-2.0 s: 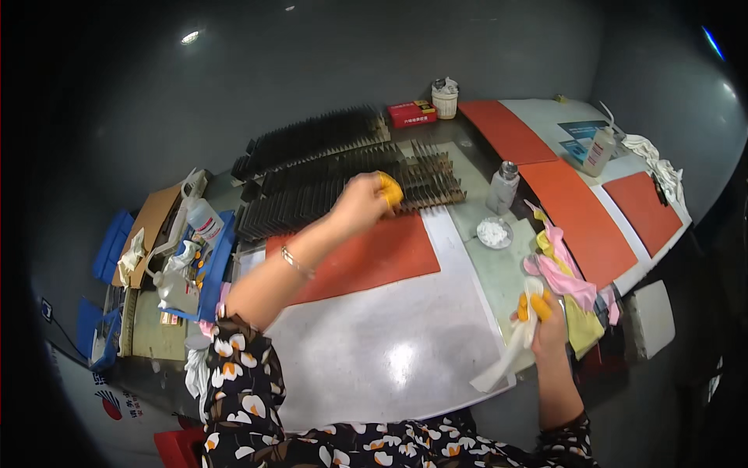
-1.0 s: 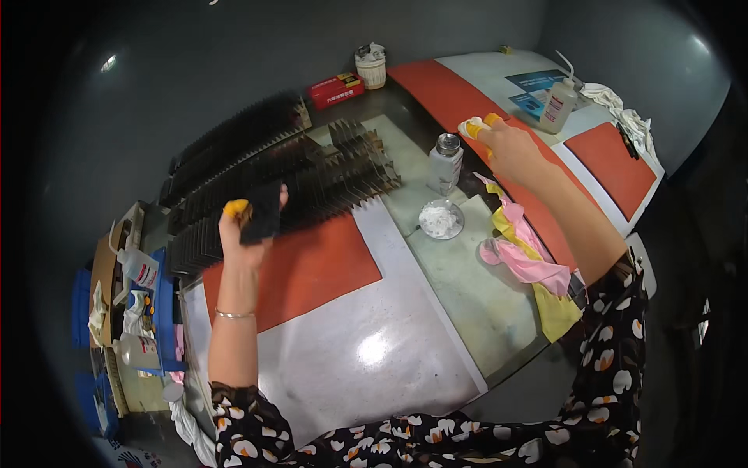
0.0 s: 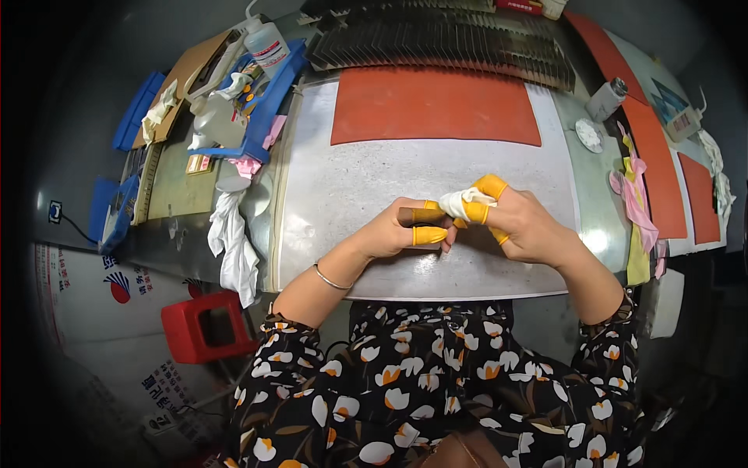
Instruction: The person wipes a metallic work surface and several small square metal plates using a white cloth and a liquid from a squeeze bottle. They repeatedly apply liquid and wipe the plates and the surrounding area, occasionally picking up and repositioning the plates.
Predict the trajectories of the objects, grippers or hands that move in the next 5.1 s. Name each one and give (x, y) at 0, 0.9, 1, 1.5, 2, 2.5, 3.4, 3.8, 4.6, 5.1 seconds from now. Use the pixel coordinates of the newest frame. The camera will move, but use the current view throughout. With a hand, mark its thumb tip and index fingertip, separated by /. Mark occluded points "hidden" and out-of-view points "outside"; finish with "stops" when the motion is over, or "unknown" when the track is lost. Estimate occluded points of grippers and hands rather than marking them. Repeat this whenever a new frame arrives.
white wiping cloth: (462, 204) (486, 202) (536, 213) (540, 157) (550, 196) (545, 199) (650, 102) (620, 86) (474, 213) (451, 221)
small square metal plate: (421, 218) (399, 209) (392, 183) (339, 119) (357, 139) (359, 139) stops
small square metal plate: hidden hidden hidden hidden hidden hidden (434, 134) (451, 176) (432, 236) (428, 250)
left hand: (444, 237)/(453, 231) (392, 167)/(433, 186) (379, 143)/(417, 161) (329, 97)/(347, 100) (355, 127)/(343, 119) (480, 8)/(474, 7) (425, 109)/(445, 112) (441, 156)/(468, 153) (445, 247)/(456, 249) (444, 262)/(452, 268)
right hand: (493, 224)/(455, 206) (510, 220)/(486, 205) (535, 193)/(523, 175) (537, 136)/(532, 119) (548, 165)/(542, 152) (539, 179)/(532, 160) (651, 118)/(646, 108) (635, 110)/(629, 103) (505, 240)/(472, 221) (480, 245)/(466, 234)

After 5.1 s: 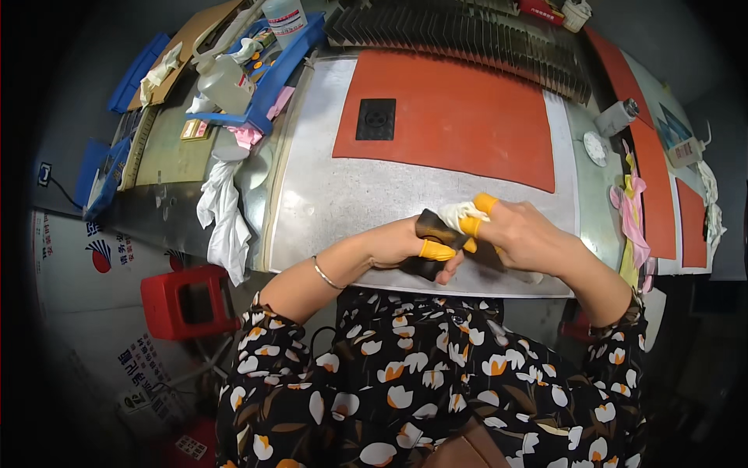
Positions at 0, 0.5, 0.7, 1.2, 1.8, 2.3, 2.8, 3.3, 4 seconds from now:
white wiping cloth: (459, 215) (468, 221) (455, 210) (470, 194) (530, 241) (512, 233) (533, 224) (521, 181) (470, 211)
small square metal plate: (435, 242) (424, 237) (431, 237) (434, 216) (431, 122) stops
small square metal plate: hidden hidden hidden hidden hidden hidden (447, 132) (425, 209) (428, 224)
left hand: (452, 256)/(457, 263) (444, 251)/(447, 255) (449, 250)/(453, 254) (451, 214)/(459, 224) (467, 49)/(467, 41) (516, 16)/(506, 11) (436, 111)/(466, 116) (412, 201)/(460, 191) (446, 252)/(455, 245)
right hand: (487, 242)/(473, 229) (492, 248)/(475, 233) (486, 240)/(465, 224) (492, 229)/(475, 212) (520, 219)/(509, 204) (510, 227)/(497, 202) (524, 191)/(514, 181) (527, 208)/(510, 183) (500, 242)/(475, 223)

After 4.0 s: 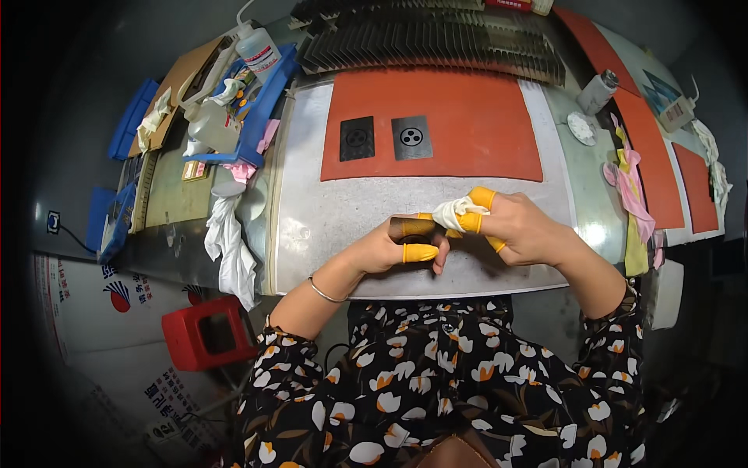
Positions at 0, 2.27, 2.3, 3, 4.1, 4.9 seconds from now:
white wiping cloth: (456, 213) (514, 227) (512, 228) (497, 219) (602, 77) (468, 218)
small square metal plate: (416, 230) (453, 147) (453, 147) (446, 132) stops
left hand: (435, 256)/(444, 248) (435, 170)/(444, 115) (444, 174)/(456, 120) (474, 13)/(465, 9) (416, 187)/(447, 191) (451, 249)/(465, 233)
right hand: (491, 238)/(462, 223) (515, 226)/(503, 215) (515, 227)/(502, 215) (506, 231)/(490, 214) (612, 95)/(608, 90) (503, 238)/(471, 224)

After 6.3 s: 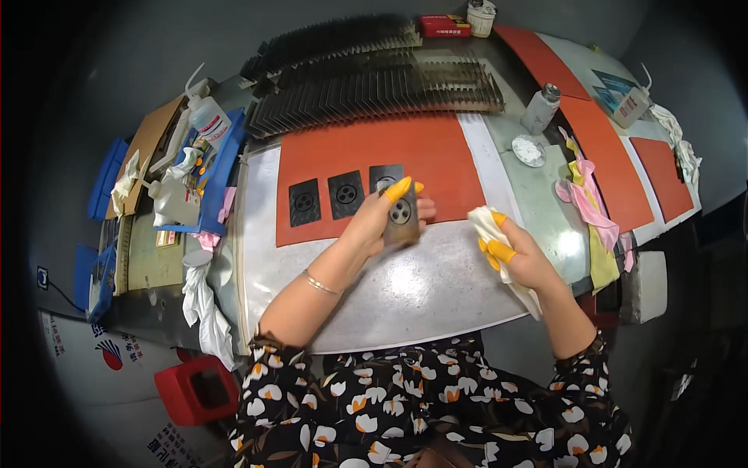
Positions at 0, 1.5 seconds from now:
white wiping cloth: (496, 246) (625, 184)
small square metal plate: (400, 213) (430, 191)
left hand: (407, 181)/(422, 190) (376, 271)/(380, 250)
right hand: (486, 248)/(474, 227) (568, 200)/(566, 192)

